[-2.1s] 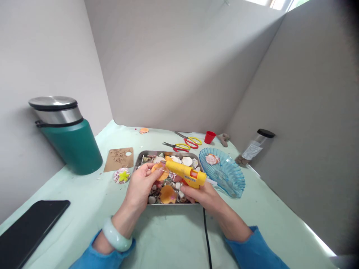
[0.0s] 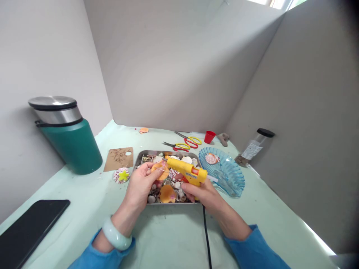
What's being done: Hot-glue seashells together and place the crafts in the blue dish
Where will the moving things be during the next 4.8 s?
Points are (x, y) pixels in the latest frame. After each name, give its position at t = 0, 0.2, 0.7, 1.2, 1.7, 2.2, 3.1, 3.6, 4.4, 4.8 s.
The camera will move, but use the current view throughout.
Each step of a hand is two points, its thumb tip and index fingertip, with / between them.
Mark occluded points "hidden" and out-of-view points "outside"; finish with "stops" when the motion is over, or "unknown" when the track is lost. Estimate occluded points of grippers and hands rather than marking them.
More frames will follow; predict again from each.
left hand: (165, 168)/(161, 167) (164, 166)/(161, 166) (164, 166)/(161, 166) (164, 166)/(161, 167) (164, 168)/(161, 167) (165, 168)/(161, 167) (163, 166)/(160, 166) (159, 163)/(156, 162) stops

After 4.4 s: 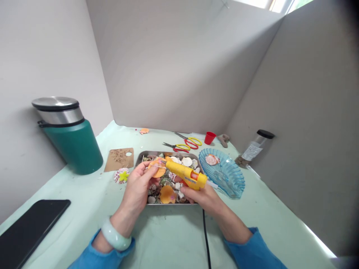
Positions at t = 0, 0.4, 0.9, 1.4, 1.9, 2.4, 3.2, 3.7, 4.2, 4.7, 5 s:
yellow hot glue gun: (188, 174) (189, 173) (194, 170) (196, 171) (197, 162) (195, 163) (193, 165) (190, 167) (189, 168) (191, 167) (191, 165)
orange scallop shell: (158, 169) (157, 169) (160, 169) (167, 175) (166, 174) (166, 177) (163, 178) (162, 178) (161, 179) (163, 178) (160, 175)
left hand: (159, 164)/(158, 164) (161, 165)/(159, 163) (163, 167)/(160, 165) (174, 173)/(167, 171) (172, 171)/(170, 168) (172, 171)/(171, 171) (172, 173)/(169, 172) (170, 173)/(168, 173) (169, 173)/(166, 175) (171, 173)/(169, 172) (166, 168)/(164, 165)
right hand: (181, 189)/(175, 181) (181, 187)/(175, 181) (184, 181)/(179, 176) (180, 179)/(183, 175) (180, 171)/(183, 167) (179, 172)/(182, 167) (177, 175)/(180, 174) (175, 176)/(178, 172) (175, 178)/(176, 173) (176, 175)/(178, 175) (178, 173)/(179, 168)

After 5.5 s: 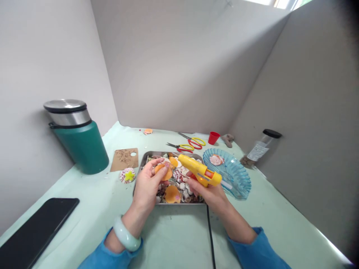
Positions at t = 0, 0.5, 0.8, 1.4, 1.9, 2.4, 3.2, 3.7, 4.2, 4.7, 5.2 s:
yellow hot glue gun: (201, 171) (197, 169) (196, 170) (190, 175) (190, 176) (190, 176) (188, 176) (181, 184) (179, 187) (178, 189) (180, 185)
orange scallop shell: (164, 171) (160, 169) (160, 167) (157, 165) (161, 168) (163, 170) stops
left hand: (169, 166)/(164, 162) (165, 165)/(164, 166) (164, 164)/(163, 166) (161, 164)/(161, 163) (166, 166)/(166, 167) (168, 167)/(168, 169) (165, 165)/(167, 169) (162, 164)/(166, 169) (161, 164)/(166, 171) (161, 165)/(166, 171) (161, 165)/(166, 168)
right hand: (187, 179)/(187, 178) (187, 179)/(186, 177) (187, 181)/(184, 179) (184, 185)/(181, 182) (184, 185)/(182, 181) (183, 185)/(182, 184) (182, 185)/(182, 183) (182, 192)/(180, 186) stops

